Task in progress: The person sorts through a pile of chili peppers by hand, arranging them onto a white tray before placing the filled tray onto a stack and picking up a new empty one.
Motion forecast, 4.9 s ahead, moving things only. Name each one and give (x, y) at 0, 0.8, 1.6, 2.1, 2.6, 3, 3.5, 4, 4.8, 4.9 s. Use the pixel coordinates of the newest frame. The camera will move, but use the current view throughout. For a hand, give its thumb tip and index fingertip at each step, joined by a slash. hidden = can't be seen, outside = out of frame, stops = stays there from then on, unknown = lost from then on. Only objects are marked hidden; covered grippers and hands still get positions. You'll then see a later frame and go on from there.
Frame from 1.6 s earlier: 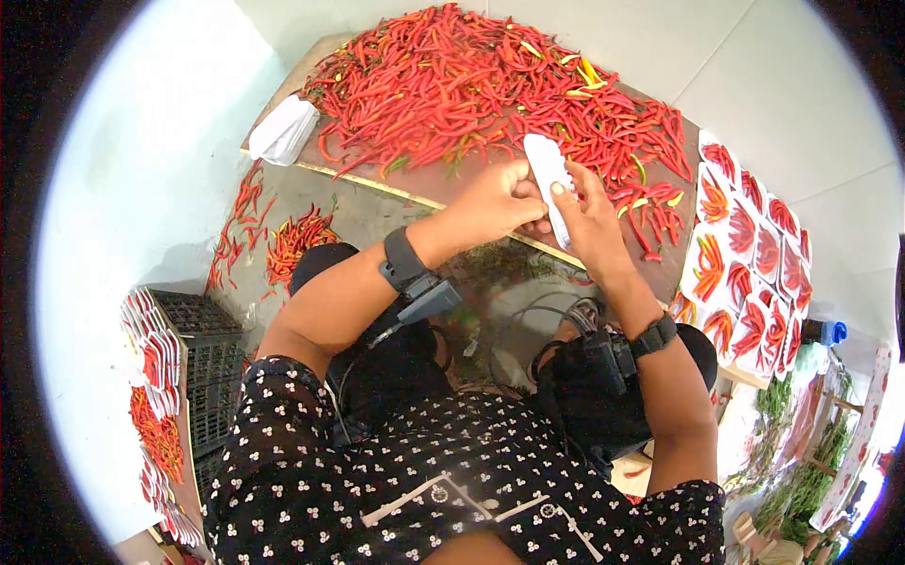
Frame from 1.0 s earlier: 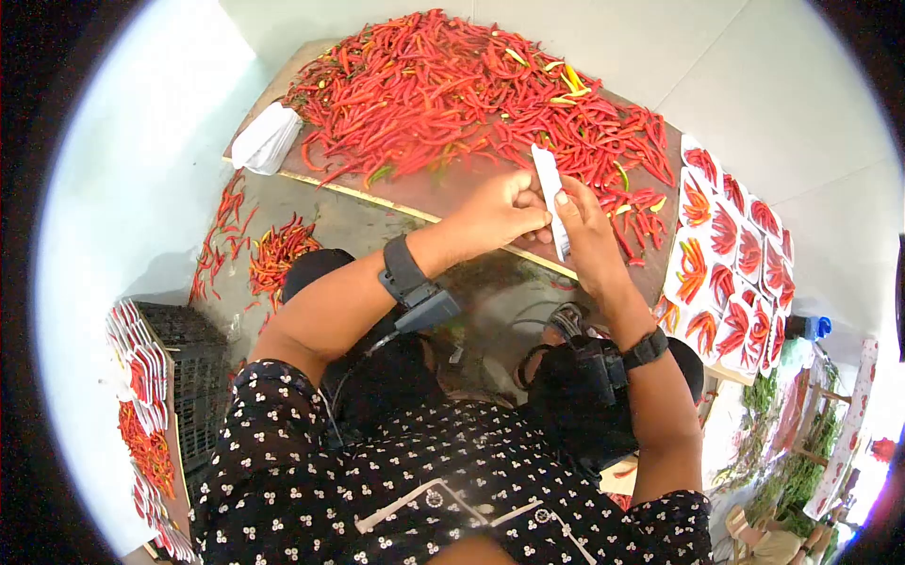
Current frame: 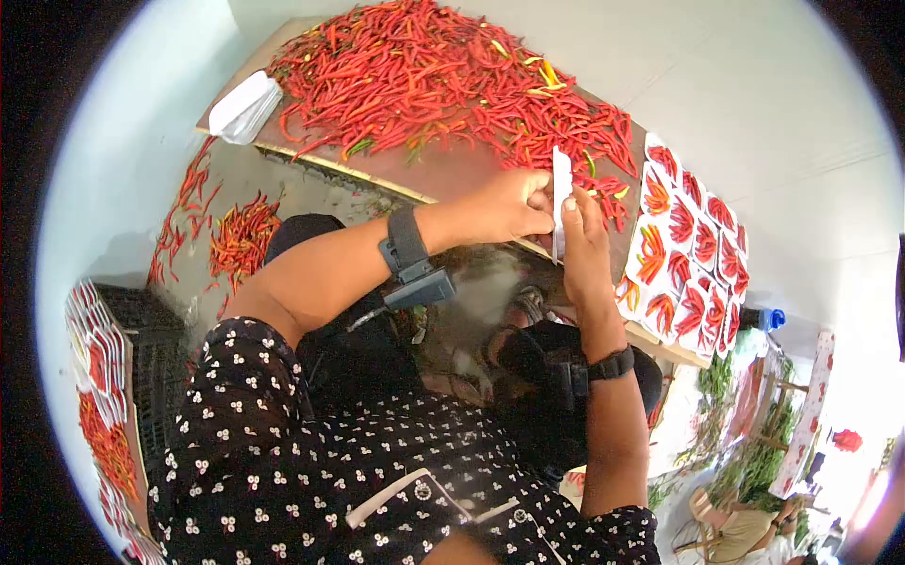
white foam tray: (559, 202) (545, 186) (574, 197) (580, 219) (570, 219) (567, 218) (565, 221) (554, 214) (408, 87) (408, 87)
white foam tray: (563, 202) (549, 180) (582, 188) (593, 216) (581, 215) (579, 213) (586, 219) (578, 216) (564, 210) (546, 221)
left hand: (553, 220)/(568, 204) (534, 156)/(535, 168) (578, 171)/(580, 176) (578, 178)/(584, 170) (567, 182)/(574, 173) (562, 183)/(572, 175) (566, 188)/(577, 177) (565, 181)/(570, 163) (516, 148)/(519, 127) (546, 188)/(549, 170)
right hand: (567, 205)/(570, 191) (547, 196)/(568, 169) (580, 193)/(585, 159) (580, 218)/(592, 182) (569, 218)/(583, 179) (568, 215)/(581, 178) (573, 214)/(586, 180) (575, 202)/(577, 176) (570, 198)/(548, 187) (560, 201)/(531, 197)

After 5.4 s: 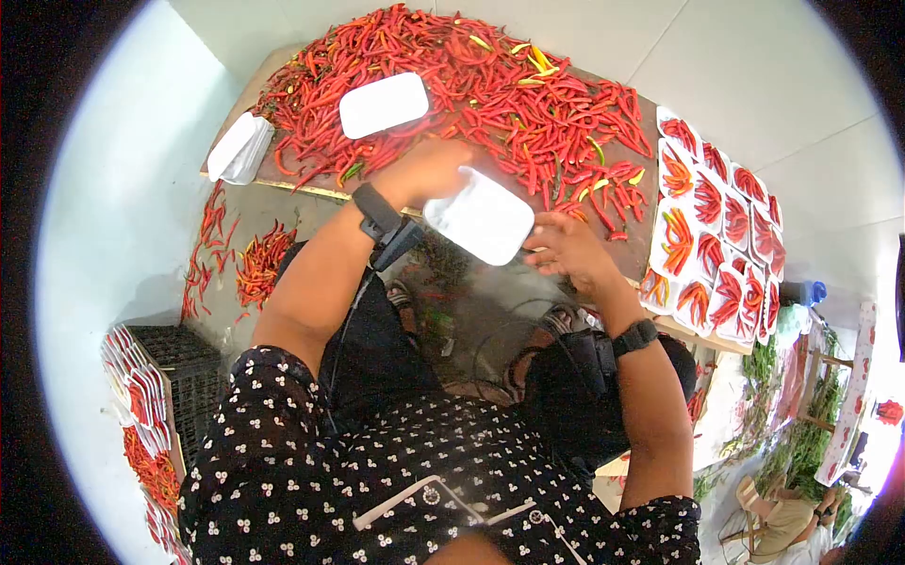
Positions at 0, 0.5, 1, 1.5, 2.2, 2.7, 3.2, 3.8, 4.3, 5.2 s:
white foam tray: (481, 216) (492, 203) (502, 207) (502, 207) (502, 207) (502, 207) (505, 212) (518, 222) (535, 224) (535, 224)
red chili pepper: hidden hidden hidden hidden (545, 188) (546, 198) (554, 200) (545, 209) (546, 207) (563, 192)
left hand: (464, 175)/(461, 165) (472, 172)/(466, 162) (474, 164)/(475, 157) (526, 166)/(534, 161) (529, 183)/(529, 175) (506, 171)/(504, 156) (469, 176)/(473, 164) (485, 191)/(493, 175) (515, 190)/(528, 178) (535, 208)/(530, 204)
right hand: (537, 228)/(530, 222) (572, 207)/(576, 192) (562, 203)/(567, 189) (561, 207)/(566, 189) (558, 202)/(560, 199) (558, 216)/(563, 213) (565, 219)/(573, 218) (558, 228)/(564, 225) (557, 226)/(565, 225) (579, 198)/(578, 193)

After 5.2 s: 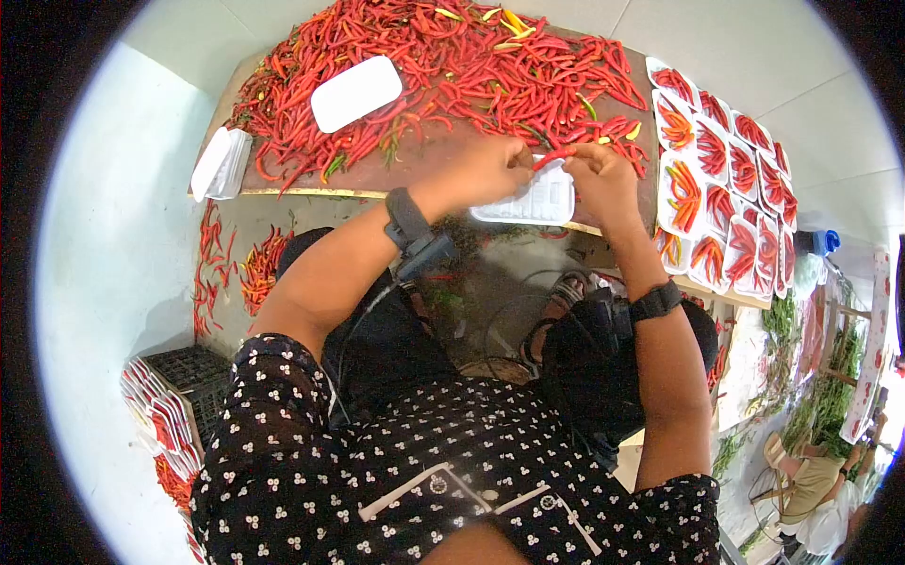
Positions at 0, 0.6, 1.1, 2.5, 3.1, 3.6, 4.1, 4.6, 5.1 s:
red chili pepper: (554, 155) (541, 163) (546, 179) (556, 189) (557, 182) stops
left hand: (527, 176)/(521, 172) (540, 168)/(539, 157) (530, 170)/(534, 161) (547, 172)/(551, 165) (557, 181)/(565, 177) (555, 121)/(553, 117) (533, 113)/(529, 102) (523, 173)/(528, 157) (529, 172)/(531, 165)
right hand: (573, 160)/(571, 155) (558, 174)/(550, 164) (565, 177)/(565, 164) (588, 216)/(586, 206) (571, 188)/(575, 181) (561, 178)/(574, 183) (571, 191)/(576, 187) (568, 188)/(573, 173) (570, 190)/(575, 178)

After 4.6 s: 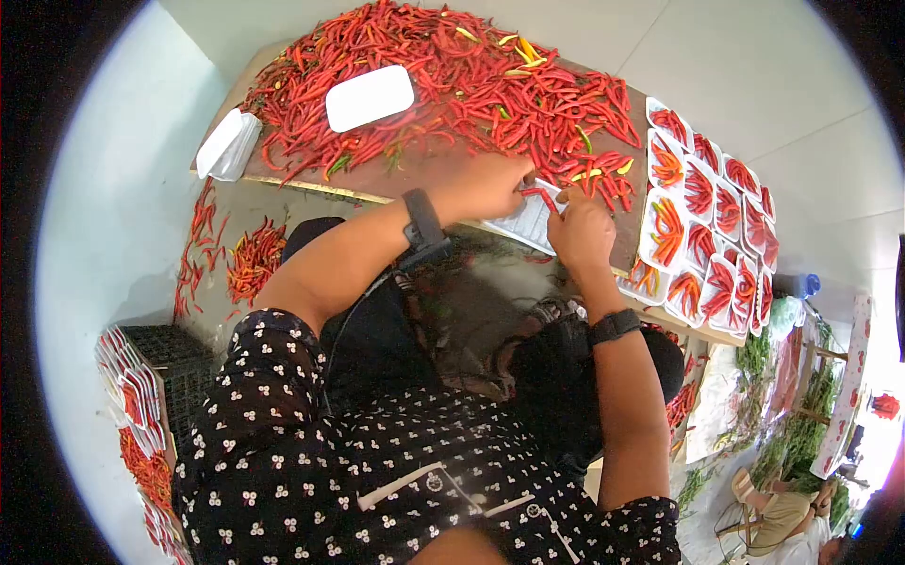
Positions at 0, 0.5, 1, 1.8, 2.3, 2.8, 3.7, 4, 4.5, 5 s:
left hand: (517, 195)/(524, 180) (523, 195)/(526, 189) (524, 194)/(527, 187) (526, 195)/(524, 184) (545, 154)/(548, 144) (547, 144)/(550, 138) (554, 150)/(562, 146) (554, 154)/(566, 149) (547, 109)/(551, 105) (566, 122)/(545, 128)
right hand: (557, 214)/(564, 200) (559, 216)/(565, 205) (554, 215)/(560, 206) (550, 211)/(559, 205) (581, 167)/(576, 150) (561, 157)/(567, 147) (596, 154)/(599, 145) (580, 160)/(581, 147) (592, 154)/(595, 144) (560, 159)/(556, 151)

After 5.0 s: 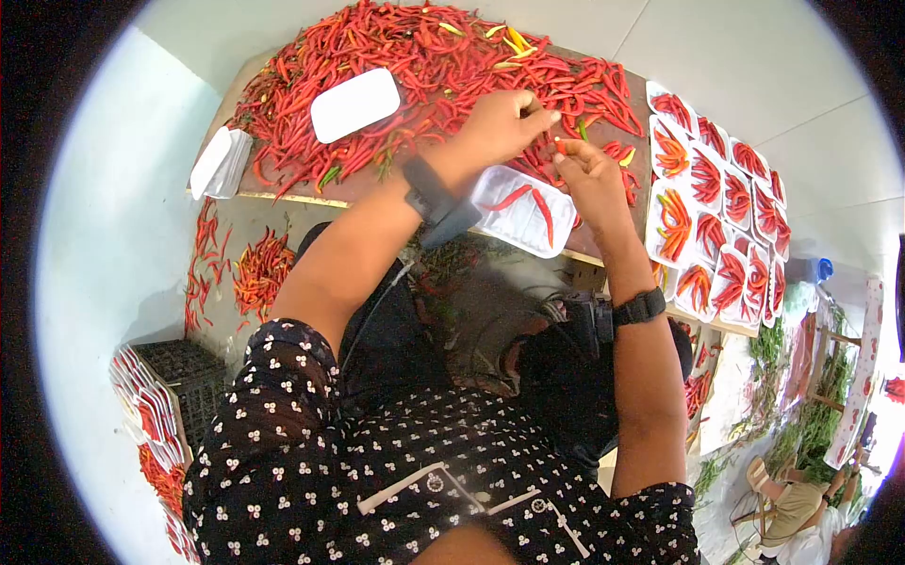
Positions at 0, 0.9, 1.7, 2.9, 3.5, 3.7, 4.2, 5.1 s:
red chili pepper: (561, 147) (550, 185) (541, 191) (528, 194) (531, 190) (532, 190) (534, 191) hidden
red chili pepper: (546, 130) (521, 166) hidden (519, 188) (519, 191) (520, 192) (521, 191) hidden
left hand: (559, 116)/(538, 124) (505, 177)/(509, 167) (506, 181)/(512, 174) (509, 191)/(510, 180) (507, 194)/(509, 181) (508, 195)/(509, 181) (508, 196)/(509, 180) (526, 191)/(520, 177)
right hand: (555, 157)/(551, 148) (550, 202)/(556, 188) (551, 201)/(557, 196) (536, 209)/(546, 202) (542, 202)/(554, 207) (541, 199)/(554, 205) (542, 202)/(555, 204) (539, 191)/(560, 195)

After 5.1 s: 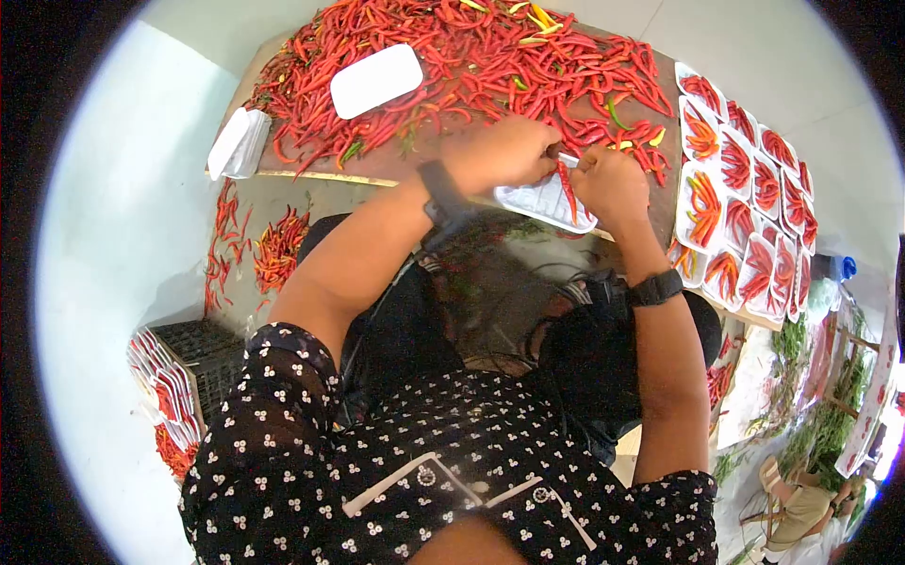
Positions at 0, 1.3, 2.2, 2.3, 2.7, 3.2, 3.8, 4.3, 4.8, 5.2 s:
left hand: (555, 167)/(548, 153) (547, 131)/(547, 127) (552, 138)/(555, 125) (544, 149)/(549, 138) (545, 176)/(542, 159) (541, 174)/(537, 161) (541, 173)/(540, 161) (551, 174)/(545, 162) (540, 173)/(539, 168) (543, 170)/(542, 166)
right hand: (568, 168)/(590, 173) (613, 139)/(613, 130) (567, 160)/(569, 154) (575, 163)/(578, 159) (578, 176)/(580, 172) (565, 170)/(575, 177) (569, 171)/(576, 176) (572, 176)/(575, 175) (619, 156)/(625, 158) (629, 152)/(638, 156)

